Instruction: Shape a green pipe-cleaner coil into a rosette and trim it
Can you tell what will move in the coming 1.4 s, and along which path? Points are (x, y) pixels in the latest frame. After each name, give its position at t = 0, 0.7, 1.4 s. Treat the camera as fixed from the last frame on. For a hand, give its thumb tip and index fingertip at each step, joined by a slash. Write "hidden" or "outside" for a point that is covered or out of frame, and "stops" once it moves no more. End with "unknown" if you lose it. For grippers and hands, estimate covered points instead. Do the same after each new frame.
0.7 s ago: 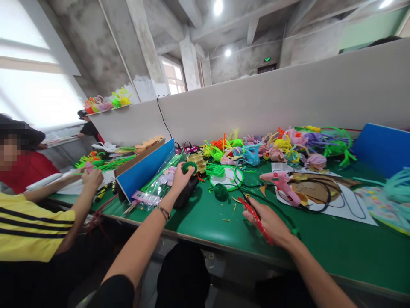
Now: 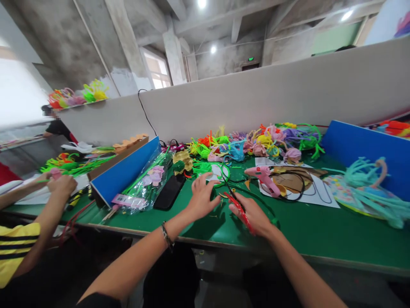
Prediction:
red and yellow scissors: (238, 210) (315, 197) (296, 211)
long dark green pipe cleaner: (251, 195) (256, 203) (246, 195)
left hand: (217, 196)/(220, 184) (254, 209)/(258, 206) (237, 183)/(245, 187)
right hand: (226, 203)/(228, 206) (344, 209)/(278, 206) (337, 221)/(270, 239)

